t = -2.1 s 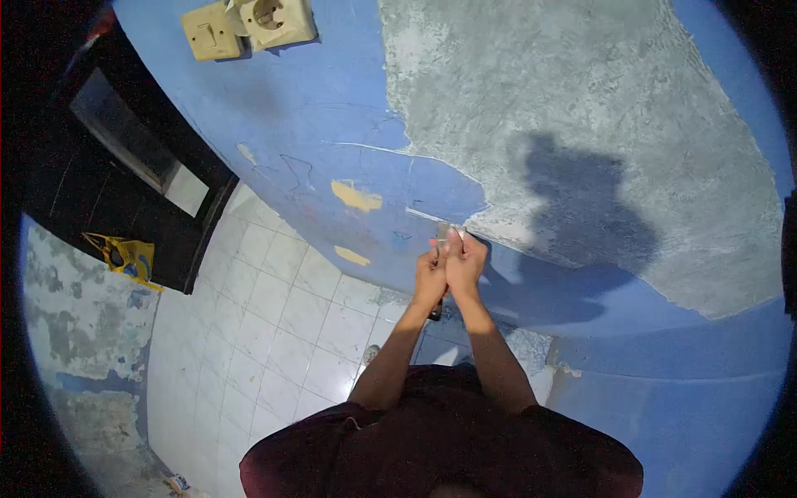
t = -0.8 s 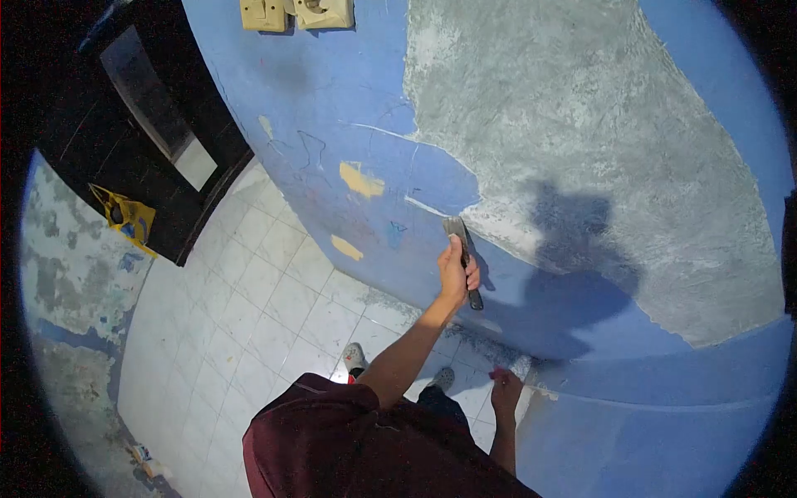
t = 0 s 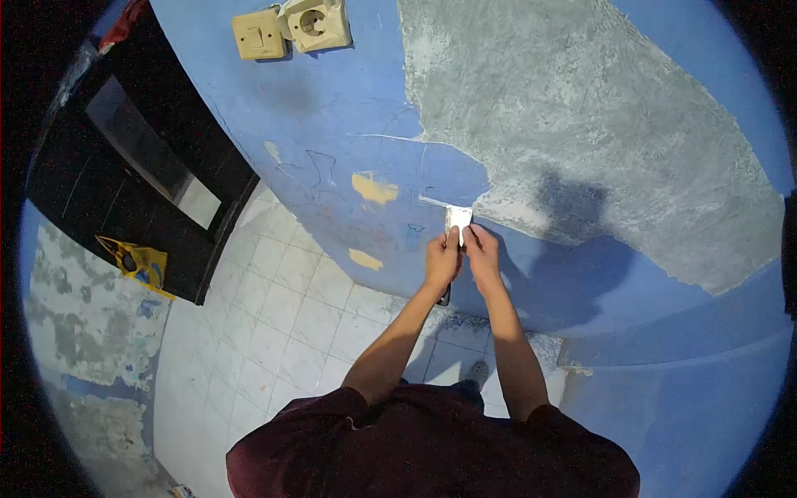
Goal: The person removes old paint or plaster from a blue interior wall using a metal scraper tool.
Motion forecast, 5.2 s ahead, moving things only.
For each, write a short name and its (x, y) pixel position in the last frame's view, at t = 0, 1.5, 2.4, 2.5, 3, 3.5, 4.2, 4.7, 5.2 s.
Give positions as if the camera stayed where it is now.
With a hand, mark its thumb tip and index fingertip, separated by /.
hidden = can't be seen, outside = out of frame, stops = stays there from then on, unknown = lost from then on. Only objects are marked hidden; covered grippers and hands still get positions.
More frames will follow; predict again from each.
metal scraper with black handle: (453, 250) (454, 250) (475, 240) (481, 253) (414, 338) (405, 313) (402, 263) (351, 271) (346, 306)
left hand: (454, 227)/(459, 247) (454, 225)/(463, 248) (451, 217)/(471, 244) (465, 224)/(477, 259) (413, 310)/(417, 333) (410, 298)/(411, 310) (394, 273)/(402, 256) (345, 280)/(354, 269) (341, 313)/(348, 306)
right hand: (465, 228)/(460, 230) (460, 209)/(449, 216) (513, 319)/(506, 322) (507, 319)/(502, 319) (495, 351)/(500, 339) (453, 306)/(450, 302) (428, 226)/(418, 223) (424, 194)/(424, 162) (422, 213)/(417, 182)

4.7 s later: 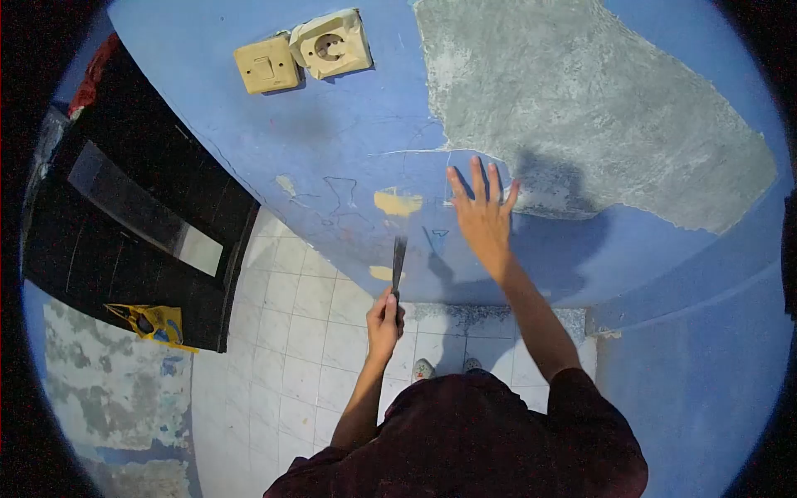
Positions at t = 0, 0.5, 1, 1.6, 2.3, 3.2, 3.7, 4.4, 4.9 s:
metal scraper with black handle: (395, 286) (394, 321) (415, 281) (435, 263) (423, 249) (423, 246) (421, 246) (410, 233) (414, 235)
left hand: (392, 296)/(397, 284) (392, 329)/(395, 320) (416, 295)/(411, 287) (432, 270)/(435, 252) (417, 255)/(424, 241) (414, 253)/(420, 239) (413, 253)/(423, 241) (399, 239)/(410, 229) (403, 239)/(413, 232)
right hand: (453, 200)/(453, 169) (451, 217)/(443, 189) (440, 257)/(434, 254) (449, 218)/(443, 220) (451, 205)/(441, 214) stops

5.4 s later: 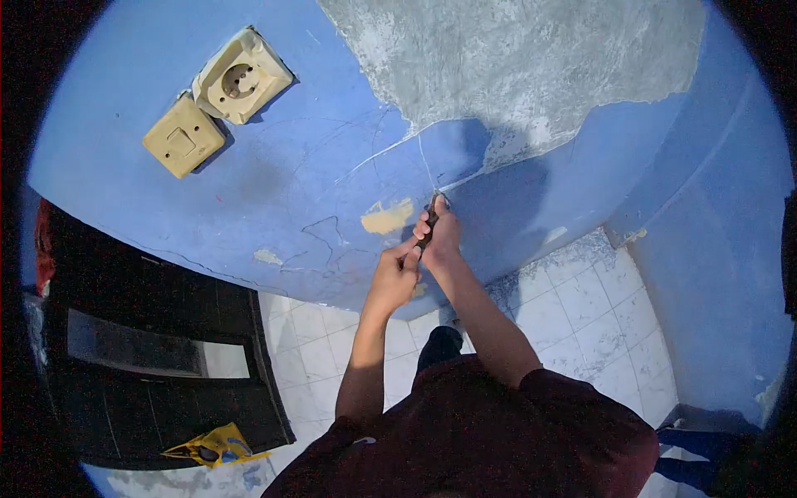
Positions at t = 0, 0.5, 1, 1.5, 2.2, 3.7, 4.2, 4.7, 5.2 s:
metal scraper with black handle: (423, 240) (423, 241) (424, 246) (440, 276) (424, 297) (549, 163) (552, 149) (543, 141) (547, 137)
left hand: (417, 251)/(423, 239) (417, 248)/(425, 239) (422, 260)/(426, 243) (430, 260)/(445, 269) (411, 281)/(428, 291) (510, 150)/(540, 160) (509, 141)/(539, 145) (498, 140)/(532, 147) (507, 139)/(541, 149)
right hand: (444, 196)/(434, 207) (446, 196)/(432, 210) (447, 194)/(434, 207) (439, 236)/(432, 249) (457, 190)/(472, 196) (584, 179)/(576, 163) (579, 160)/(568, 152) (573, 144)/(562, 139) (580, 144)/(568, 137)

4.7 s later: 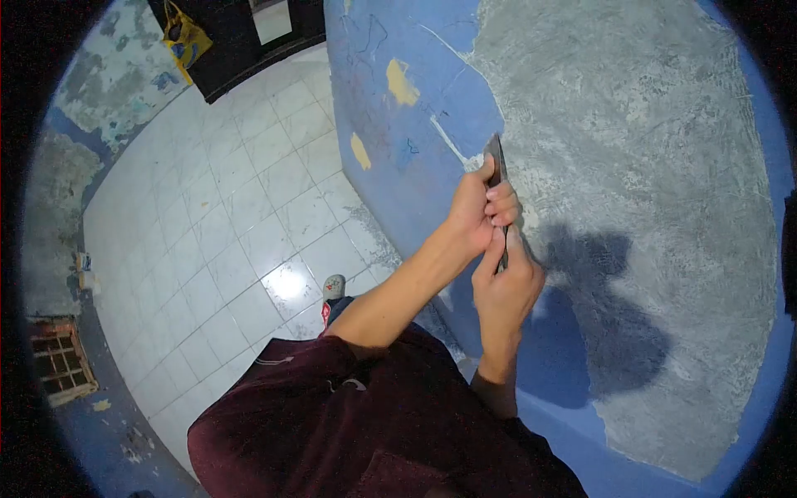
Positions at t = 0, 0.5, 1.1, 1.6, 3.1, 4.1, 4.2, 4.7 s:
metal scraper with black handle: (499, 205) (505, 210) (508, 217) (472, 289) (550, 351) (478, 365) (435, 371) (359, 361)
left hand: (492, 158)/(489, 193) (496, 168)/(489, 203) (499, 168)/(503, 200) (458, 302)/(467, 266) (553, 350)/(544, 344) (485, 359)/(464, 358) (440, 379)/(423, 378) (338, 410)/(340, 400)
right hand: (501, 240)/(507, 231) (502, 249)/(511, 238) (505, 251)/(515, 236) (478, 301)/(478, 287) (415, 439)/(433, 441) (400, 477)/(404, 476) (402, 468)/(406, 466) (388, 340)/(369, 347)

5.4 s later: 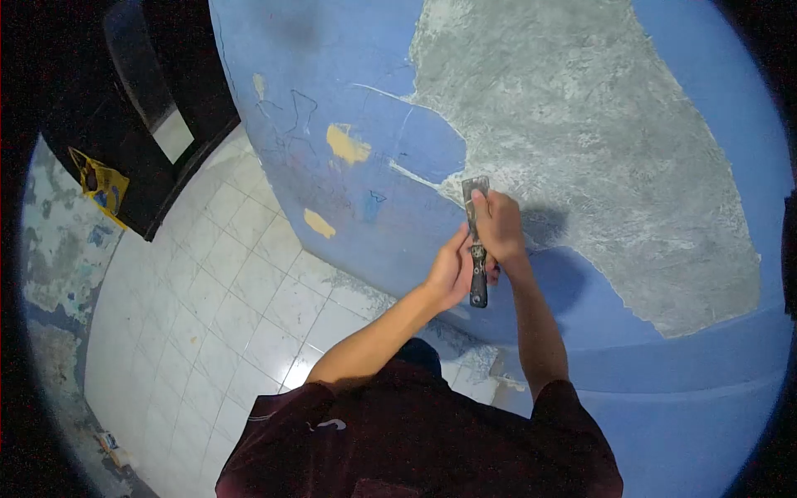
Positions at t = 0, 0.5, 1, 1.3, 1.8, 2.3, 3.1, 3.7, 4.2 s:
metal scraper with black handle: (478, 243) (478, 231) (480, 229) (482, 230) (489, 229) (494, 227) (498, 226) (479, 230) (484, 225)
left hand: (468, 224)/(491, 241) (479, 215)/(484, 228) (485, 214)/(489, 227) (485, 214)/(492, 231) (487, 215)/(497, 229) (488, 207)/(499, 222) (496, 207)/(507, 220) (480, 213)/(487, 234) (486, 205)/(492, 220)
right hand: (477, 192)/(486, 210) (468, 176)/(479, 191) (469, 174)/(478, 190) (471, 178)/(480, 193) (472, 180)/(487, 189) (470, 173)/(484, 181) (473, 178)/(488, 183) (464, 179)/(474, 193) (459, 164)/(471, 177)

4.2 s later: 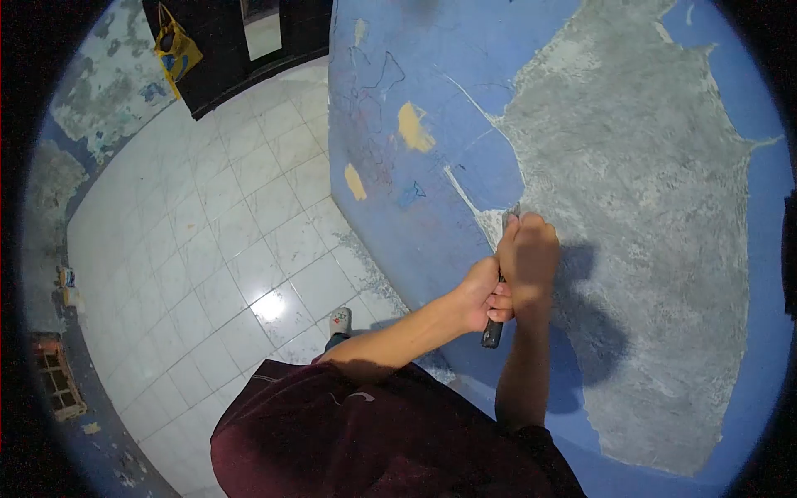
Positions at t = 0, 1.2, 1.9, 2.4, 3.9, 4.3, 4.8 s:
metal scraper with black handle: (501, 276) (471, 226) (473, 272) (469, 274) (457, 325) (456, 312) (477, 290)
left hand: (513, 259)/(510, 276) (473, 202)/(470, 239) (481, 263)/(465, 287) (479, 267)/(457, 290) (411, 319)/(416, 318) (454, 290)/(457, 314) (475, 260)/(484, 274)
right hand: (508, 207)/(513, 224) (471, 269)/(474, 258) (483, 341)/(489, 330) (476, 352)/(481, 340) (475, 315)/(475, 324) (473, 308)/(476, 304) (471, 319)/(478, 308)

